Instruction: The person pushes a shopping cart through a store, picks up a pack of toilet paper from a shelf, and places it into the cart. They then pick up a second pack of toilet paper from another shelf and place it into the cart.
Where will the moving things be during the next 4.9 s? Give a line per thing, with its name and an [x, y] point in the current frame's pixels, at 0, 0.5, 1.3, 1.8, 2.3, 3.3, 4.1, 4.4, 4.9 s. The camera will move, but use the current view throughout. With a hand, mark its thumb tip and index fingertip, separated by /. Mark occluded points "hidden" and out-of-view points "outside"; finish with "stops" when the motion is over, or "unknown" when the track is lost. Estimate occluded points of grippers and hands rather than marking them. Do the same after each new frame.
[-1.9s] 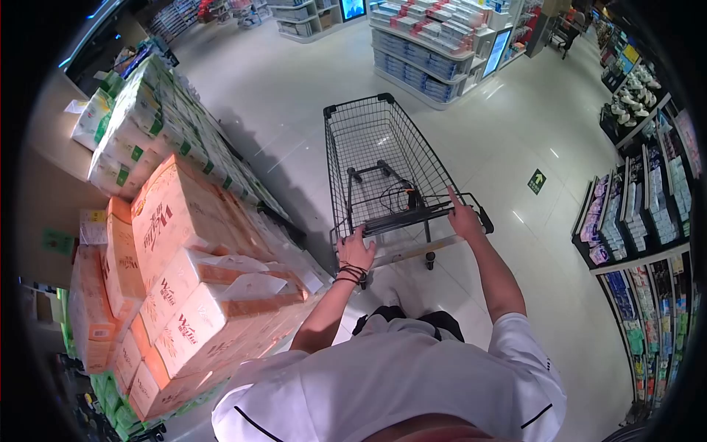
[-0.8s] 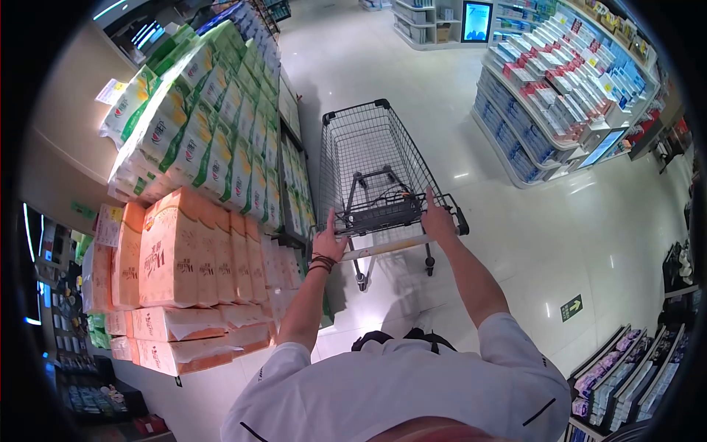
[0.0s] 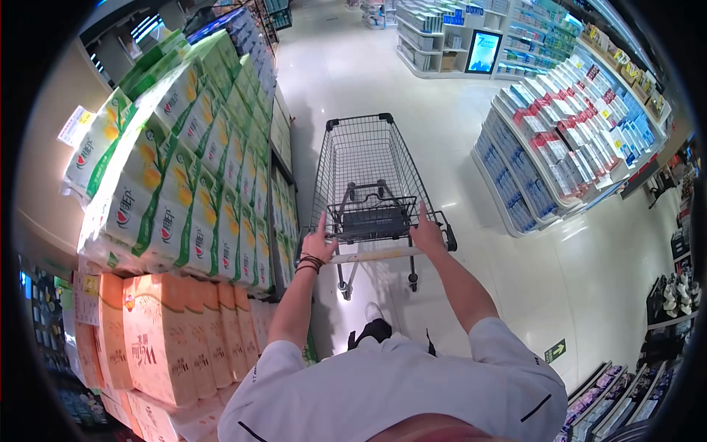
metal wire shopping cart: [369, 188] [360, 151] [350, 101] [345, 86] [332, 70] [326, 49] [320, 39] [314, 37] [305, 36]
left hand: [335, 242]/[321, 212] [340, 201]/[327, 178] [327, 141]/[322, 137] [321, 119]/[318, 117] [312, 97]/[311, 96] [321, 67]/[318, 68] [310, 56]/[308, 57] [308, 52]/[305, 54] [303, 48]/[300, 50]
right hand: [413, 229]/[425, 202] [409, 188]/[414, 161] [385, 121]/[387, 121] [375, 103]/[374, 101] [360, 84]/[361, 85] [356, 54]/[357, 56] [343, 44]/[344, 46] [338, 43]/[339, 44] [330, 39]/[331, 40]

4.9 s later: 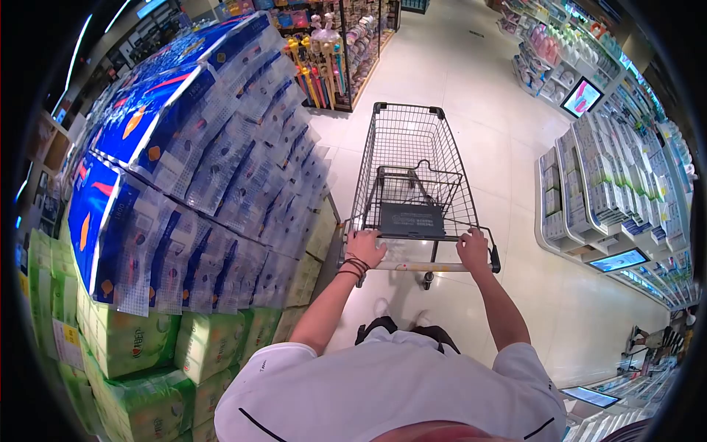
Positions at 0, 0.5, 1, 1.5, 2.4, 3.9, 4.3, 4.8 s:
metal wire shopping cart: [413, 181] [399, 158] [419, 155] [451, 150] [451, 128] [329, 66] [319, 63] [300, 62]
left hand: [384, 245]/[378, 234] [371, 214]/[368, 207] [388, 211]/[386, 206] [414, 204]/[408, 179] [419, 181]/[414, 168] [351, 103]/[337, 100] [343, 95]/[330, 95] [328, 90]/[316, 91]
right hand: [461, 240]/[462, 239] [443, 209]/[448, 214] [458, 186]/[467, 169] [472, 159]/[471, 160] [469, 181]/[469, 172] [372, 66]/[370, 66] [356, 60]/[353, 60] [337, 57]/[332, 58]

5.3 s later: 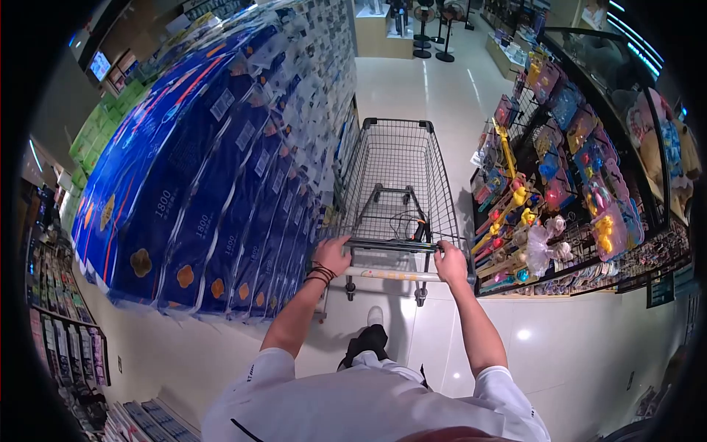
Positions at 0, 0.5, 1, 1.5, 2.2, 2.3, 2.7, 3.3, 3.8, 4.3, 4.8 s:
metal wire shopping cart: [398, 193] [392, 147] [409, 120] [428, 99] [422, 82] [421, 77] [414, 63] [403, 41] [408, 35] [408, 31] [399, 31]
left hand: [347, 253]/[348, 236] [357, 194]/[359, 182] [376, 161]/[376, 152] [391, 134]/[389, 126] [394, 113]/[392, 113] [395, 110]/[394, 110] [391, 90]/[390, 91] [386, 58]/[385, 60] [393, 52]/[392, 54] [416, 50]/[409, 55] [413, 55]/[409, 54]
right hand: [438, 252]/[440, 246] [441, 204]/[442, 203] [453, 165]/[455, 164] [460, 131]/[461, 135] [455, 110]/[457, 113] [454, 107]/[456, 109] [446, 89]/[446, 91] [431, 57]/[432, 59] [436, 51]/[437, 53] [440, 44]/[440, 45] [428, 37]/[428, 38]

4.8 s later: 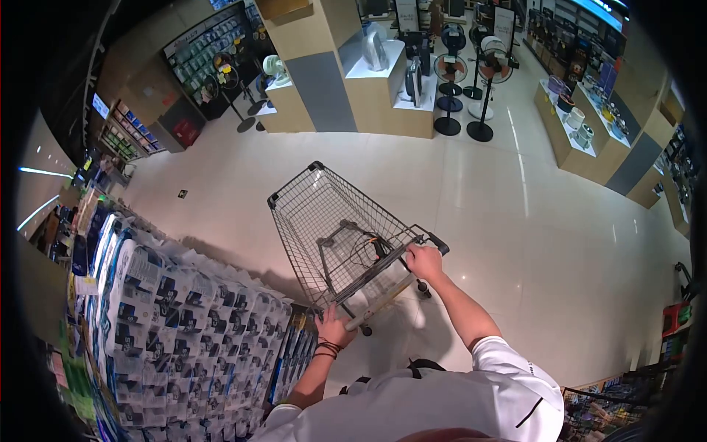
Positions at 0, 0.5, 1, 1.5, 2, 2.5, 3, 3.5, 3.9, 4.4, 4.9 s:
metal wire shopping cart: [342, 241] [292, 234] [257, 212] [236, 204] [228, 204] [216, 193] [209, 185] [202, 179] [193, 175] [185, 170] [177, 169]
left hand: [354, 330]/[350, 321] [326, 311]/[319, 304] [305, 270]/[298, 265] [274, 244]/[270, 240] [261, 240]/[258, 248] [244, 227]/[242, 234] [233, 217]/[231, 224] [221, 214]/[219, 220] [213, 200]/[212, 206] [201, 191]/[200, 197] [191, 187]/[190, 192]
right hand: [411, 253]/[411, 252] [358, 228]/[359, 227] [319, 190]/[318, 190] [298, 197]/[284, 184] [285, 188]/[284, 187] [271, 172]/[271, 170] [255, 165]/[256, 164] [242, 163]/[243, 163] [230, 155]/[232, 155] [222, 154]/[223, 153] [210, 152]/[211, 151]

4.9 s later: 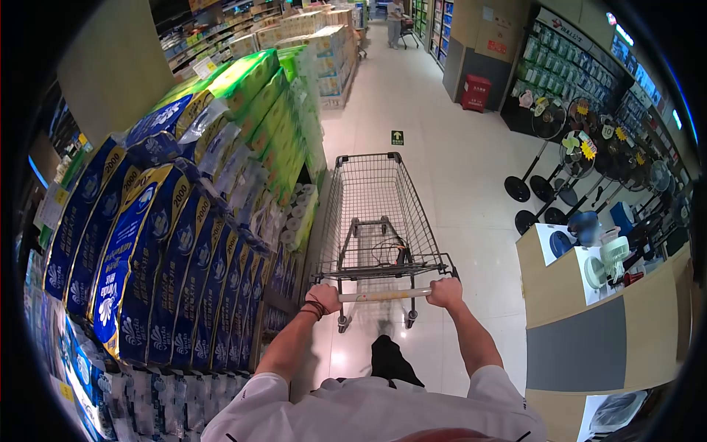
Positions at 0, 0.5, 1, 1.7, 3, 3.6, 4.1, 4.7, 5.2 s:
metal wire shopping cart: [373, 221] [377, 165] [371, 146] [363, 107] [360, 82] [356, 74] [346, 67] [340, 65] [324, 66]
left hand: [338, 303]/[332, 300] [344, 232]/[339, 233] [344, 206]/[338, 207] [340, 148]/[335, 149] [349, 110]/[344, 112] [345, 98]/[342, 100] [340, 89]/[336, 91] [348, 79]/[345, 82] [351, 73]/[348, 78]
right hand: [433, 294]/[437, 292] [428, 224]/[431, 222] [420, 197]/[423, 196] [402, 142]/[404, 142] [396, 103]/[398, 103] [388, 91]/[390, 92] [379, 81]/[380, 82] [378, 72]/[378, 72] [363, 63]/[362, 63]

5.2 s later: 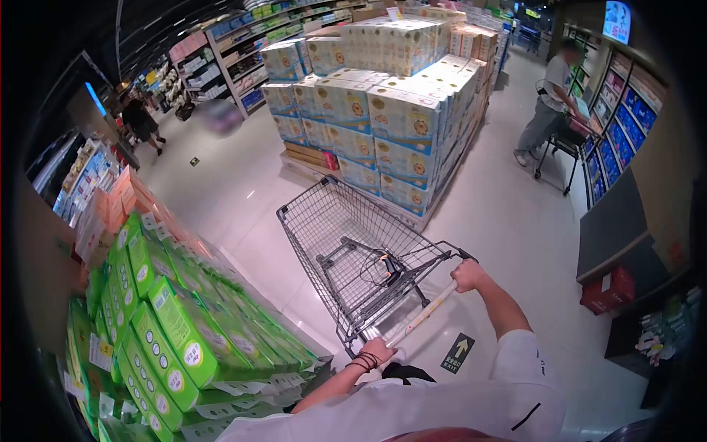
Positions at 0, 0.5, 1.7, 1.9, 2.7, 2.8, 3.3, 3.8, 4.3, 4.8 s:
metal wire shopping cart: [356, 259] [310, 224] [234, 190] [230, 184] [212, 161] [209, 162] [198, 160] [186, 157] [181, 156] [169, 158]
left hand: [396, 350]/[384, 353] [349, 298]/[340, 303] [255, 236]/[252, 241] [249, 227]/[247, 231] [227, 194]/[225, 201] [226, 193]/[224, 199] [210, 187]/[208, 194] [196, 180]/[194, 186] [191, 176]/[191, 180] [183, 167]/[182, 172]
right hand: [461, 285]/[461, 280] [403, 231]/[402, 228] [300, 183]/[299, 181] [293, 176]/[292, 175] [259, 154]/[260, 153] [258, 153]/[258, 152] [240, 153]/[241, 152] [224, 148]/[225, 147] [217, 144]/[217, 143] [201, 142]/[201, 142]

